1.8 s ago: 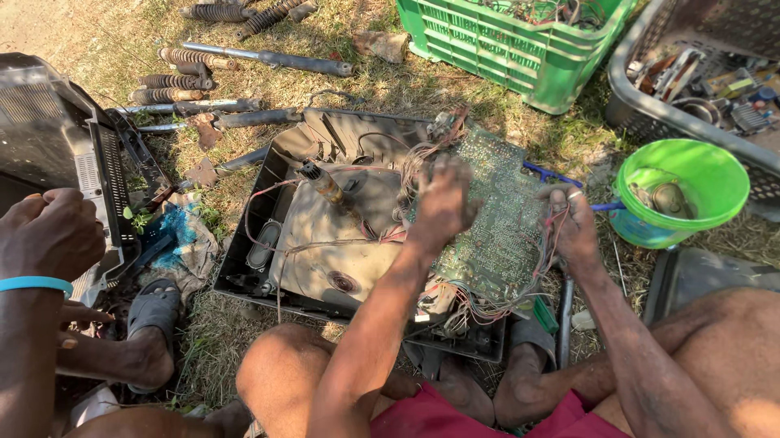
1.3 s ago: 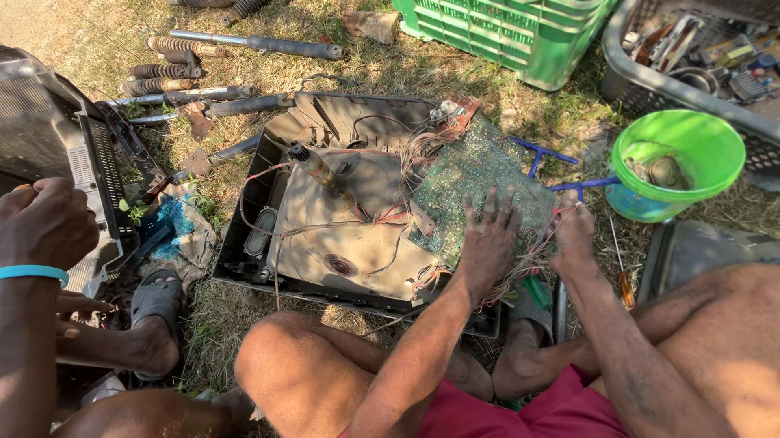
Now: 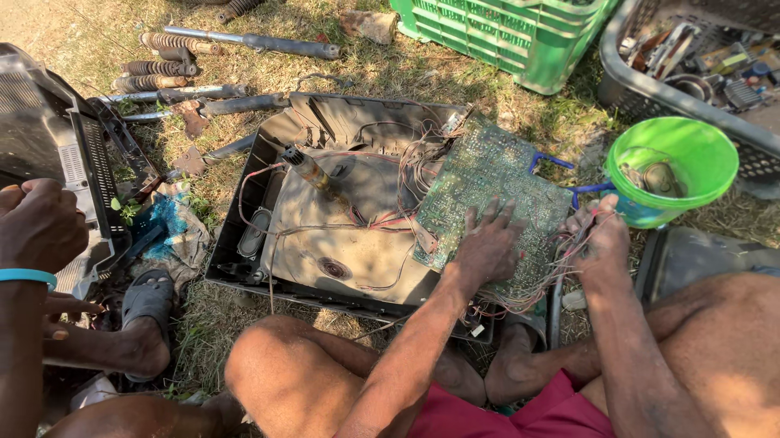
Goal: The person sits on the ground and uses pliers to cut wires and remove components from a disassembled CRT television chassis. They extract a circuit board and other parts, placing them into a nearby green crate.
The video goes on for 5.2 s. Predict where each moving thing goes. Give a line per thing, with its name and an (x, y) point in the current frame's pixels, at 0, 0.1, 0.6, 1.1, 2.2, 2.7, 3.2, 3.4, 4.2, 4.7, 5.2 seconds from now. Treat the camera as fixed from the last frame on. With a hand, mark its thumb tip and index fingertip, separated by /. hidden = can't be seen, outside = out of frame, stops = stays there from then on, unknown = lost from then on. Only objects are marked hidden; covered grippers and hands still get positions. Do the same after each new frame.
green and tan TV circuit board: (494, 209) (493, 212) (493, 216) (488, 214) (485, 218) (485, 219) (487, 221) (488, 224) (498, 222) (500, 219) (482, 178)
bundle of red and multicolored wires: (570, 249) (569, 249) (571, 246) (548, 235) (545, 238) (539, 232) (546, 242) (541, 243) (577, 247) (613, 254) (596, 209)
left hand: (517, 252)/(526, 215) (501, 230)/(529, 203) (532, 232)/(540, 227) (532, 201)/(532, 200) (539, 201)/(539, 181) (538, 208)/(536, 193) (524, 196)/(531, 175) (526, 196)/(535, 177) (550, 236)/(549, 189) (598, 198)/(577, 180) (552, 117)/(527, 104)
right hand: (614, 193)/(593, 212) (604, 197)/(590, 207) (574, 205)/(579, 193) (540, 203)/(544, 194) (544, 199)/(542, 196) (543, 191)/(548, 193) (554, 218)/(547, 200) (534, 217)/(538, 208) (612, 208)/(599, 214) (647, 209)/(628, 209) (630, 139)/(606, 146)

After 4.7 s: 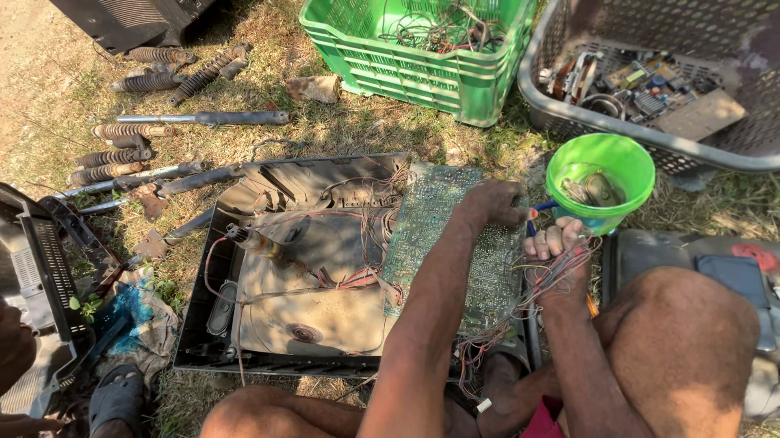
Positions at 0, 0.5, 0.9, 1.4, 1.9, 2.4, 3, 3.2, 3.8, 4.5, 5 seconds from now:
green and tan TV circuit board: (457, 249) (424, 218) (395, 219) (393, 212) (419, 181) (466, 115) (403, 185) (405, 179) (393, 199) (391, 198) (374, 214)
bundle of red and multicolored wires: (561, 268) (524, 234) (490, 236) (509, 227) (496, 217) (513, 179) (430, 208) (424, 189) (413, 165) (366, 204) (348, 203)
left hand: (539, 216)/(519, 201) (474, 154)/(450, 146) (444, 152)/(429, 149) (415, 141)/(400, 145) (53, 266)/(51, 265) outside outside outside outside outside outside
right hand: (580, 221)/(564, 223) (536, 168)/(520, 176) (512, 178)/(495, 190) (538, 157)/(520, 164) (519, 151)/(509, 159) (534, 120)/(510, 122) (420, 163)/(411, 166) (412, 154)/(413, 153) (389, 137)/(387, 142) (336, 178)/(342, 176) (333, 163)/(329, 176)

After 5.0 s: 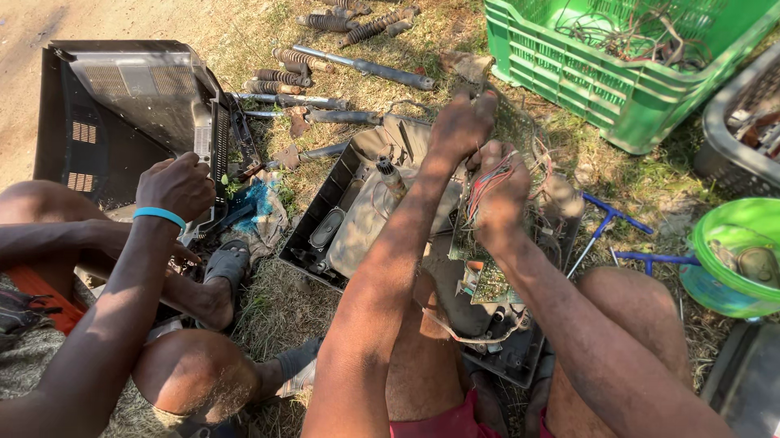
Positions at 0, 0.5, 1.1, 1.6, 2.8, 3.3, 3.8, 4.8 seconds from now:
green and tan TV circuit board: (494, 207) (483, 212) (484, 201) (477, 194) (494, 200) (503, 184) (505, 182) (512, 227)
bundle of red and multicolored wires: (485, 185) (479, 192) (497, 211) (481, 198) outside outside (628, 32) hidden
left hand: (192, 183)/(179, 188) (195, 188)/(181, 187) (193, 190)/(180, 187) (375, 120)/(370, 114) (466, 113)/(464, 105) (478, 128)/(467, 120) (478, 135)/(471, 122) (499, 159)/(499, 133)
right hand: (491, 143)/(480, 155) (493, 161)/(479, 173) (478, 170)/(470, 175) (474, 162)/(462, 169) outside outside (659, 32)/(682, 21) (573, 223)/(570, 209)

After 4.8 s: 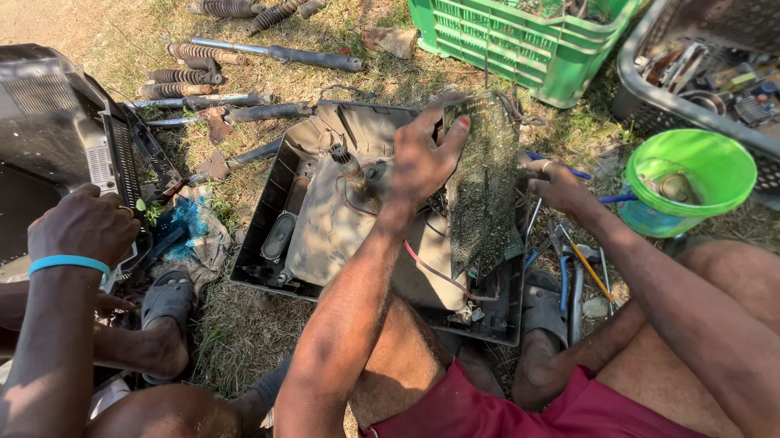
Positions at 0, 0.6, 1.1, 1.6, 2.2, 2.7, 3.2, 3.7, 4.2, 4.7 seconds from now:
green and tan TV circuit board: (485, 189) (495, 201) (528, 217) (539, 226) (589, 250) (631, 232) (633, 190) (517, 220) (499, 230) (462, 236)
left hand: (463, 123)/(458, 97) (490, 162)/(479, 127) (591, 250)/(579, 200) (586, 292)/(569, 209) (492, 321)/(494, 291) (211, 228)/(235, 222) (147, 240)/(182, 213) (121, 268)/(160, 224) (129, 259)/(161, 224) (134, 224)/(163, 237)
right hand: (527, 178)/(521, 165) (526, 117)/(537, 126) (507, 167)/(477, 139) (603, 208)/(587, 188) (652, 241)/(632, 222) (696, 236)/(667, 207) (702, 229)/(686, 181) (563, 270)/(546, 240) (532, 286)/(520, 270) (527, 234)/(519, 226)

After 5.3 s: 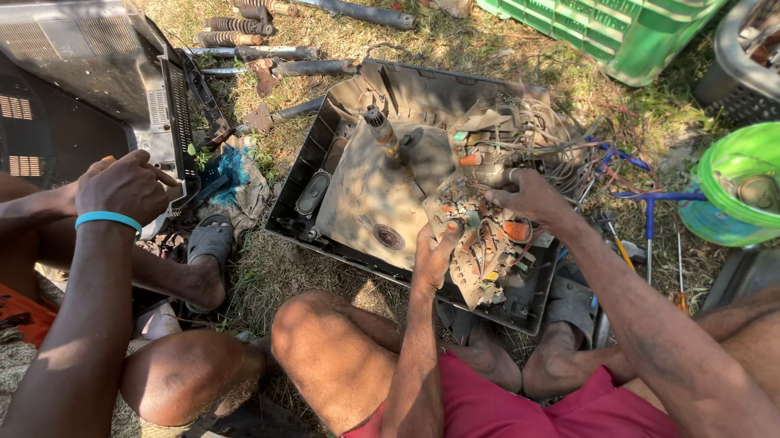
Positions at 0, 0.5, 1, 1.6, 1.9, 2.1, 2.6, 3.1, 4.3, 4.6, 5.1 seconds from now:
green and tan TV circuit board: (485, 219) (490, 214) (491, 208) (489, 202) (493, 207) (489, 209) (494, 214) (498, 218) (498, 215) (504, 215) (505, 218)
blue-handled cutting pliers: (600, 251) (600, 251) (600, 251) (644, 239) (589, 245) (539, 241) (516, 267) (520, 257) (532, 253) (540, 245) (541, 225)
left hand: (165, 200)/(191, 185) (186, 197)/(199, 201) (175, 202)/(186, 207) (175, 204)/(183, 210) (177, 211)/(184, 216) (170, 214)/(175, 217) (168, 226)/(192, 206) (182, 220)/(198, 202) (190, 225)/(201, 190) (186, 231)/(205, 201) (200, 236)/(217, 215)
right hand: (491, 198)/(496, 192) (515, 193)/(514, 191) (637, 235)/(635, 237) (628, 257)/(636, 259) (571, 309)/(570, 250) (541, 305)/(513, 262) (514, 304)/(502, 302) (509, 276)/(509, 289) (511, 278)/(510, 277) (518, 265)/(521, 265) (525, 244)/(534, 250)

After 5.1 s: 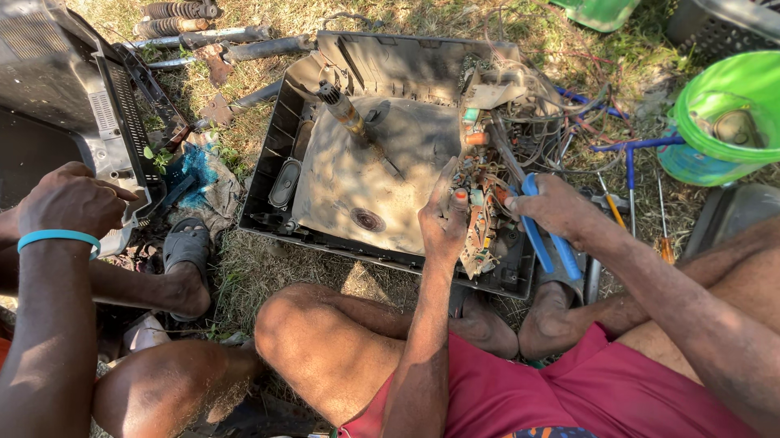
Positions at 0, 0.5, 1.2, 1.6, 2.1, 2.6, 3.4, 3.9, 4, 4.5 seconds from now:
green and tan TV circuit board: (485, 180) (487, 178) (488, 176) (486, 170) (482, 169) (500, 157) (494, 174) (484, 193) (480, 196) (477, 196)
blue-handled cutting pliers: (522, 183) (504, 180) (552, 166) (520, 234) (564, 255) (564, 255) (564, 255) (564, 255) (564, 255) hidden
left hand: (162, 239)/(178, 214) (378, 185)/(374, 151) (453, 197)/(450, 170) (460, 191)/(452, 162) (466, 185)/(444, 156) (487, 100)/(486, 37) (480, 79)/(483, 57) (449, 141)/(455, 114) (444, 142)/(451, 116) (441, 142)/(439, 120)
right hand: (508, 205)/(518, 210) (499, 193)/(478, 206) (561, 197)/(575, 185) (518, 252)/(515, 249) (542, 232)/(553, 227) (531, 97)/(537, 60) (611, 99)/(598, 102) (524, 134)/(516, 115) (509, 135)/(508, 112) (496, 129)/(500, 120)

